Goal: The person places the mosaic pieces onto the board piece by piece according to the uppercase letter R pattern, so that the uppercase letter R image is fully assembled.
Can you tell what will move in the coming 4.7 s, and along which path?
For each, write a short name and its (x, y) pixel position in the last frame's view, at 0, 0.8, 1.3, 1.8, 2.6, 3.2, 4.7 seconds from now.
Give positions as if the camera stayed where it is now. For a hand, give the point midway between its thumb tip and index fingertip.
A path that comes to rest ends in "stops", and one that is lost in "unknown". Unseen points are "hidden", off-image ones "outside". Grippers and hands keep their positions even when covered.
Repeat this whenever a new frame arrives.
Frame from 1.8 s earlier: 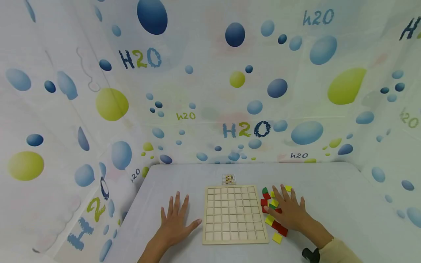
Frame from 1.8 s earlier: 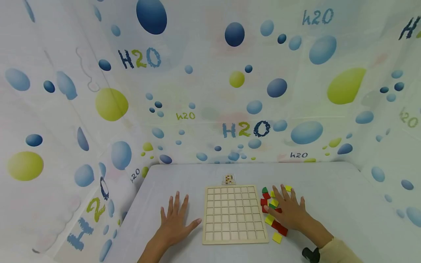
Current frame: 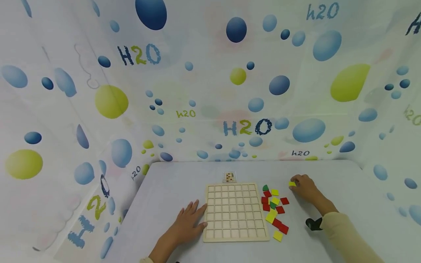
yellow square tile: (292, 184) (288, 183) (281, 179) (271, 175) (227, 190) (225, 194) (225, 194)
right hand: (285, 185) (283, 183) (275, 180) (264, 177) (220, 192) (222, 195) (277, 202)

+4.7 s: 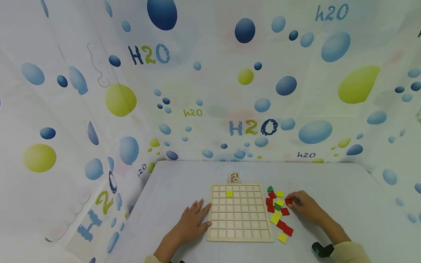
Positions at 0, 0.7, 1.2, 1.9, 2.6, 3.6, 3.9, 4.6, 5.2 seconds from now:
red square tile: (289, 201) (287, 193) (268, 180) (238, 192) stops
yellow square tile: (280, 194) (280, 194) (280, 194) (280, 194) (280, 194) (279, 193) (278, 193) (278, 187) (246, 190)
right hand: (282, 203) (280, 194) (261, 182) (231, 194) (232, 195) (273, 194) (272, 195) (272, 189) (240, 191)

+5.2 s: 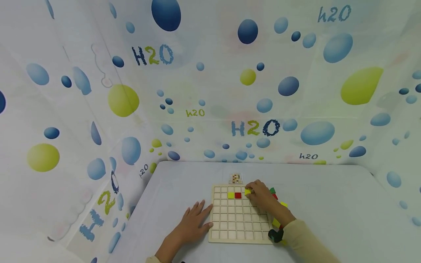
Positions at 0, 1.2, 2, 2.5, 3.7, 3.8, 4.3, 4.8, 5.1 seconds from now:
green cut-corner tile: (272, 191) hidden (276, 190) (278, 189) (254, 193) stops
right hand: (241, 192) (250, 190) (271, 190) (271, 190) (247, 194) (247, 194) (246, 197) (259, 190) (268, 196)

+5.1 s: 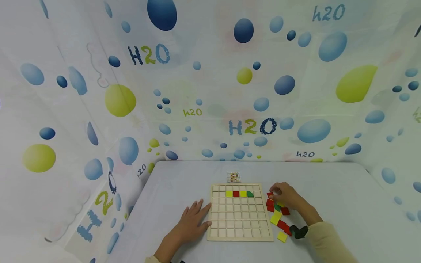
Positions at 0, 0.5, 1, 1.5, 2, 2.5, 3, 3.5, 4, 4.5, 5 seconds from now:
red square tile: (270, 194) (272, 192) (269, 189) (250, 188) (231, 197) (229, 200) stops
red square tile: (270, 202) (270, 202) (270, 202) (270, 202) (270, 202) (270, 202) (270, 202) (269, 203) (274, 197) (276, 192) (273, 190)
right hand: (265, 194) (264, 194) (262, 190) (243, 189) (225, 199) (223, 202) (231, 198) (264, 200) (265, 200) (270, 194) (266, 192)

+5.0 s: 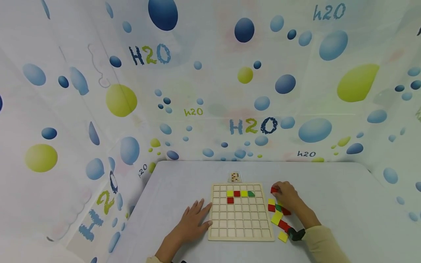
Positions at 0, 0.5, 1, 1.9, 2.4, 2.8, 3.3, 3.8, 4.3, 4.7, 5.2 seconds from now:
red square tile: (274, 190) (257, 196) (253, 200) stops
yellow square tile: (272, 202) (272, 202) (272, 202) (272, 202) (269, 198) (268, 195) (268, 193) (238, 202) (231, 208) stops
right hand: (267, 191) (250, 197) (246, 202) (279, 200) (265, 199) (261, 196) (260, 193) (231, 204) (225, 210) (225, 210) (244, 201)

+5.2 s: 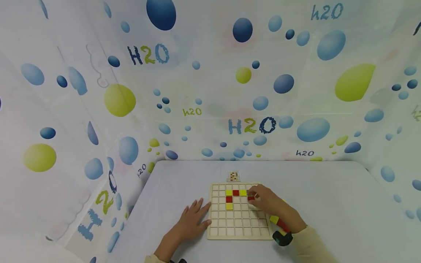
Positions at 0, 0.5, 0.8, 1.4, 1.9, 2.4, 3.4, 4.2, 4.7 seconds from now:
red square tile: (269, 205) (269, 204) (270, 201) (269, 193) (258, 193) (239, 203) (237, 207) stops
yellow square tile: (282, 202) (282, 202) (282, 202) (282, 202) (282, 202) (282, 202) (282, 202) (284, 197) (278, 194)
right hand: (243, 200) (262, 206) (263, 202) (262, 196) (251, 195) (232, 206) (240, 204) (277, 199) (272, 196)

